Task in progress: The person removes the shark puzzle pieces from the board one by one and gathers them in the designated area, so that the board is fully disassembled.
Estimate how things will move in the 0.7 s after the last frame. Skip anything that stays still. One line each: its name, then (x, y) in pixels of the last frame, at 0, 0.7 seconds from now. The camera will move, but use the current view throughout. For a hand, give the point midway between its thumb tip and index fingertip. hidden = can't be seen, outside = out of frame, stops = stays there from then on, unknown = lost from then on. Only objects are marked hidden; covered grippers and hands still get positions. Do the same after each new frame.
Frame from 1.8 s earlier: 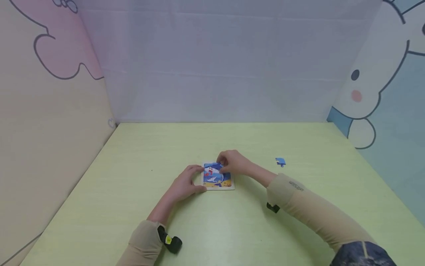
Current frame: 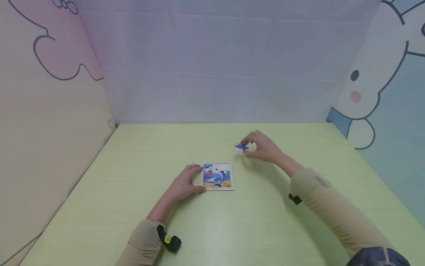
dark blue edge puzzle piece: (241, 147) (256, 154)
right hand: (242, 149) (257, 155)

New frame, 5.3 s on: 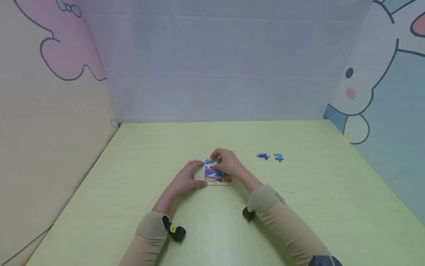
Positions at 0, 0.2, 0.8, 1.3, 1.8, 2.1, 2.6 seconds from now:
blue and white corner puzzle piece: hidden (209, 163) (209, 162) (212, 157) (230, 150) (241, 148) (245, 155)

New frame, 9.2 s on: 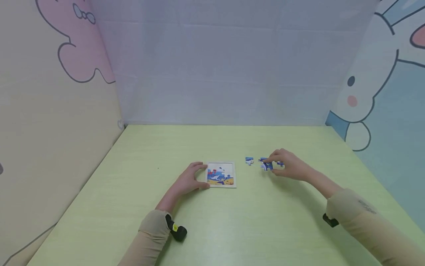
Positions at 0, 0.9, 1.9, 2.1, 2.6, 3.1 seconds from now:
blue striped side puzzle piece: (267, 166) (284, 175) stops
right hand: (267, 167) (283, 176) (283, 176) (283, 176) (283, 176) (282, 170)

